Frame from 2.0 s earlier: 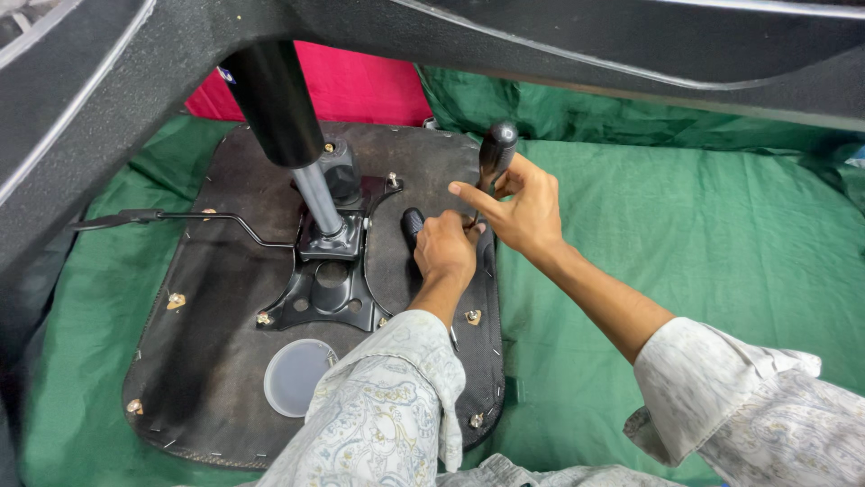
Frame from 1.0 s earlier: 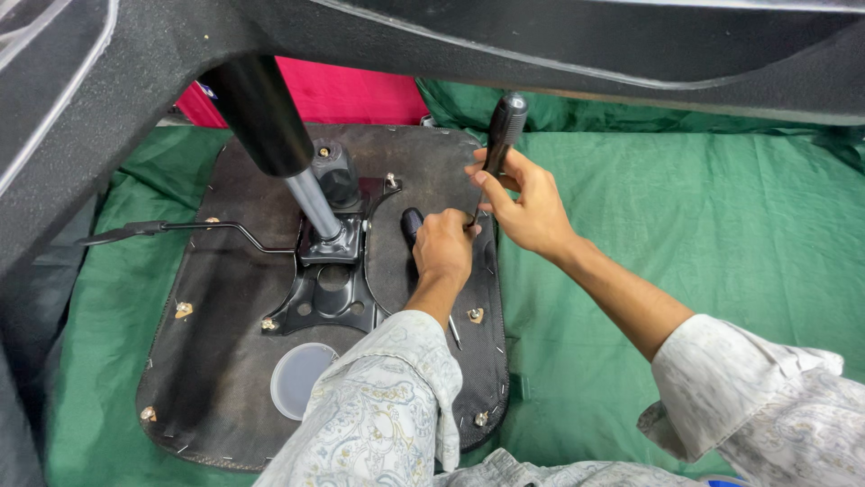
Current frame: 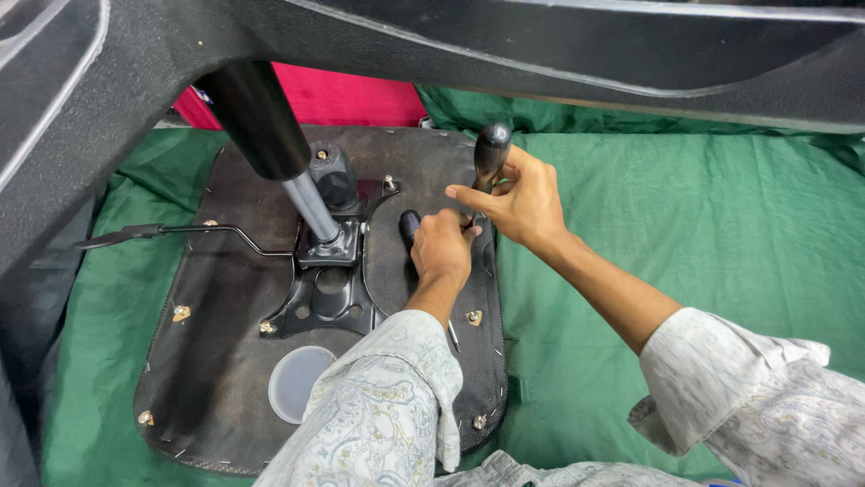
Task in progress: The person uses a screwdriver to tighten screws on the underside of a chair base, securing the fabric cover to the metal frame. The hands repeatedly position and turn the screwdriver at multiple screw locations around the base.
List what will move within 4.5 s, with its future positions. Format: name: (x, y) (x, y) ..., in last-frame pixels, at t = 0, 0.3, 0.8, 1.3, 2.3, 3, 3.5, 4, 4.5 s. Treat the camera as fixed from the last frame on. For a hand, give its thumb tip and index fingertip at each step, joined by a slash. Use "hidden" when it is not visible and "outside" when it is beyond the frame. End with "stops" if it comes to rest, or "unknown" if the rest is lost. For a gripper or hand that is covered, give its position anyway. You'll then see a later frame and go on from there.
large black-handled screwdriver: (488, 165) (488, 150) (475, 149) (484, 148) (499, 145) (494, 158) (531, 221) (515, 258) (493, 252)
left hand: (475, 229)/(469, 222) (479, 225)/(465, 221) (479, 226)/(468, 224) (477, 225)/(467, 222) (481, 226)/(468, 228) (475, 231)/(464, 223) (450, 297)/(453, 272) (461, 318)/(457, 307) (466, 317)/(461, 312)
right hand: (454, 193)/(487, 186) (473, 185)/(468, 159) (458, 186)/(495, 182) (467, 186)/(470, 165) (460, 180)/(488, 168) (465, 189)/(482, 177) (504, 242)/(500, 231) (493, 282)/(489, 267) (475, 282)/(470, 254)

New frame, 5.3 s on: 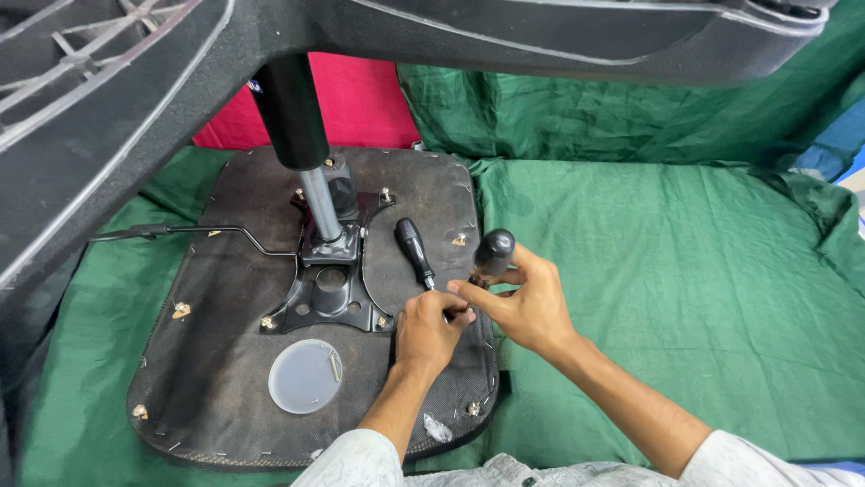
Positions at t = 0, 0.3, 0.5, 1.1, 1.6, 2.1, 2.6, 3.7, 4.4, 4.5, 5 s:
large black-handled screwdriver: (488, 264) (501, 260) (488, 248) (478, 262) (471, 252) (460, 262) (488, 276) (520, 250) (499, 255) (499, 255) (485, 250)
right hand: (457, 288)/(476, 270) (461, 277)/(485, 268) (472, 272)/(466, 251) (454, 287)/(485, 276) (462, 282)/(479, 269) (454, 289)/(470, 277) (460, 293)/(484, 274) (501, 270)/(503, 249) (477, 282)/(489, 256) (469, 282)/(485, 262) (468, 282)/(466, 253)

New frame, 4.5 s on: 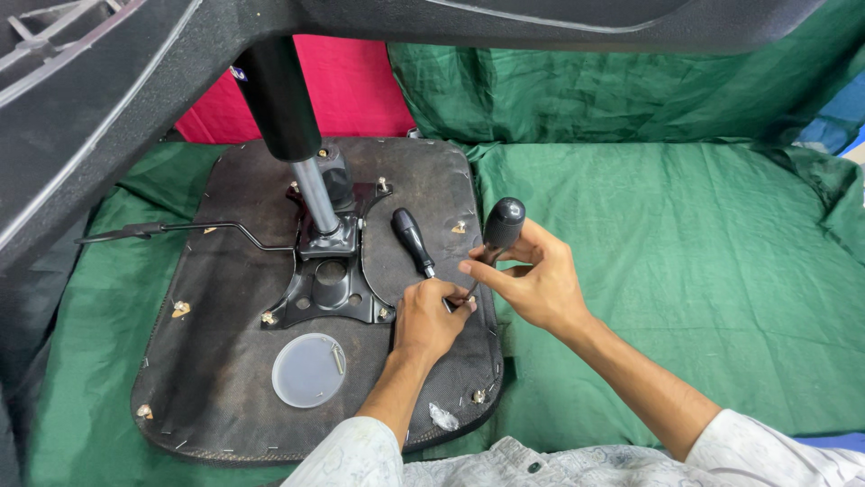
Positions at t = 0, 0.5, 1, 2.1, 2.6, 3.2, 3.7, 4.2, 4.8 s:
large black-handled screwdriver: (496, 239) (481, 235) (471, 244) (471, 246) (485, 247) (490, 246) (516, 214) (570, 233) (536, 302)
left hand: (473, 303)/(466, 294) (474, 300)/(462, 303) (474, 301)/(462, 300) (476, 301)/(464, 299) (475, 301)/(466, 294) (475, 301)/(465, 298) (472, 301)/(466, 294) (454, 300)/(453, 279) (431, 351)/(439, 333)
right hand: (467, 267)/(482, 246) (466, 268)/(463, 239) (456, 277)/(487, 264) (454, 276)/(469, 266) (458, 275)/(463, 237) (458, 274)/(472, 252) (493, 235)/(495, 224) (543, 246)/(536, 240) (506, 325)/(502, 312)

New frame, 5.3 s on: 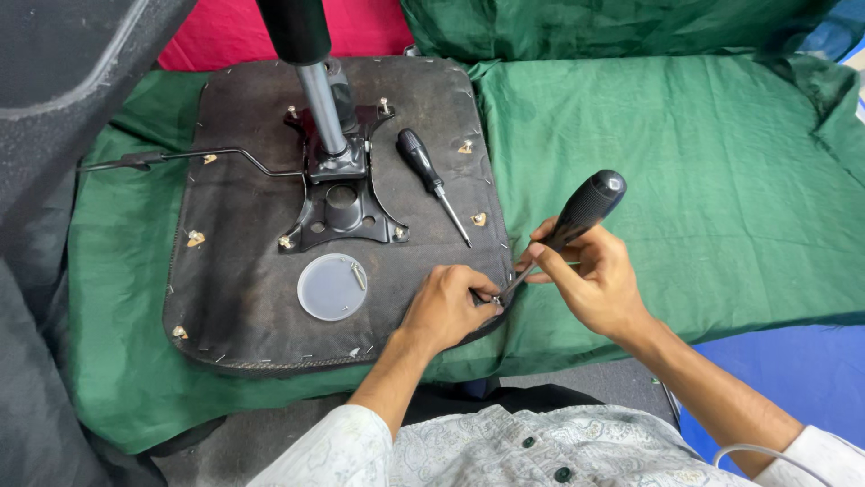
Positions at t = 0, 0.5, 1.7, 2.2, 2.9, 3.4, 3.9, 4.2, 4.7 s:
large black-handled screwdriver: (568, 227) (558, 238) (542, 245) (536, 245) (531, 242) (511, 242) (529, 240) (535, 228) (502, 259)
right hand: (537, 250)/(536, 239) (528, 261)/(530, 249) (519, 270)/(516, 254) (503, 276)/(515, 261) (498, 274)/(508, 258) (496, 277)/(498, 249) (507, 271)/(510, 250) (515, 257)/(514, 235) (498, 292)/(512, 290)

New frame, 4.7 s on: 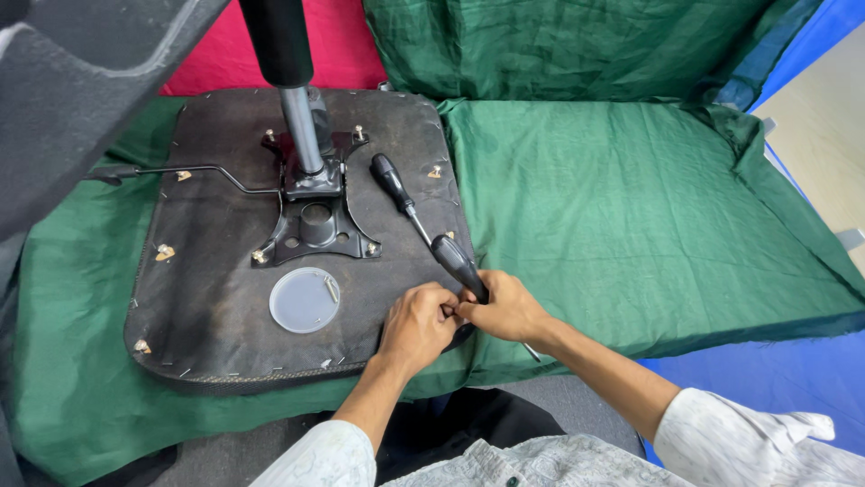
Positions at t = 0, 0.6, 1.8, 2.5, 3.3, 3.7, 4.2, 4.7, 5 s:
large black-handled screwdriver: (468, 276) (468, 276) (480, 282) (496, 231) (492, 247) (482, 249) (486, 269) (474, 267) (484, 257)
right hand: (463, 308)/(476, 307) (473, 309)/(484, 310) (468, 308)/(480, 310) (478, 244)/(478, 230) (479, 268)/(471, 253) (467, 283)/(462, 260) (447, 293)/(466, 276) (465, 293)/(453, 279) (475, 286)/(459, 275)

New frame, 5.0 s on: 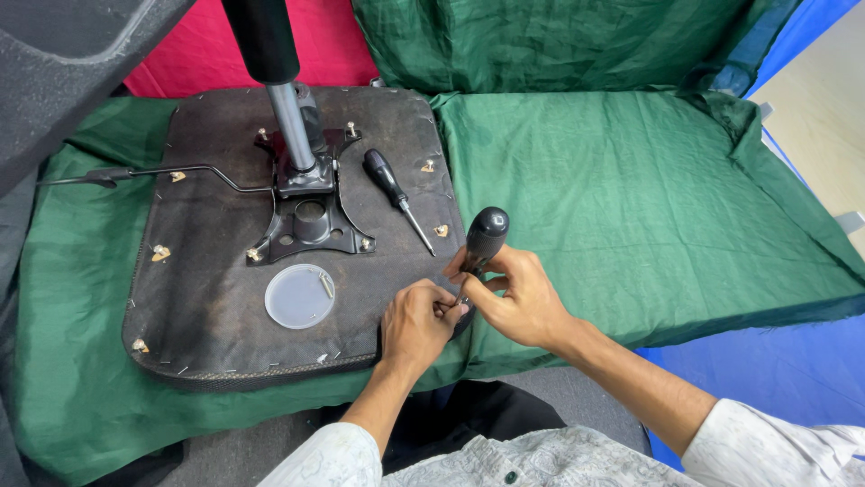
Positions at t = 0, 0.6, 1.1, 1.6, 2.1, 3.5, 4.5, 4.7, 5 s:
large black-handled screwdriver: (480, 249) (465, 265) (474, 261) (491, 234) (514, 240) (481, 246) (469, 248) (465, 243) (477, 237)
right hand: (471, 278)/(455, 267) (453, 292)/(466, 293) (463, 285)/(466, 287) (476, 249)/(474, 247) (494, 253)/(489, 246) (459, 275)/(468, 263) (457, 278)/(455, 259) (447, 276)/(465, 263) (446, 266)/(467, 249)

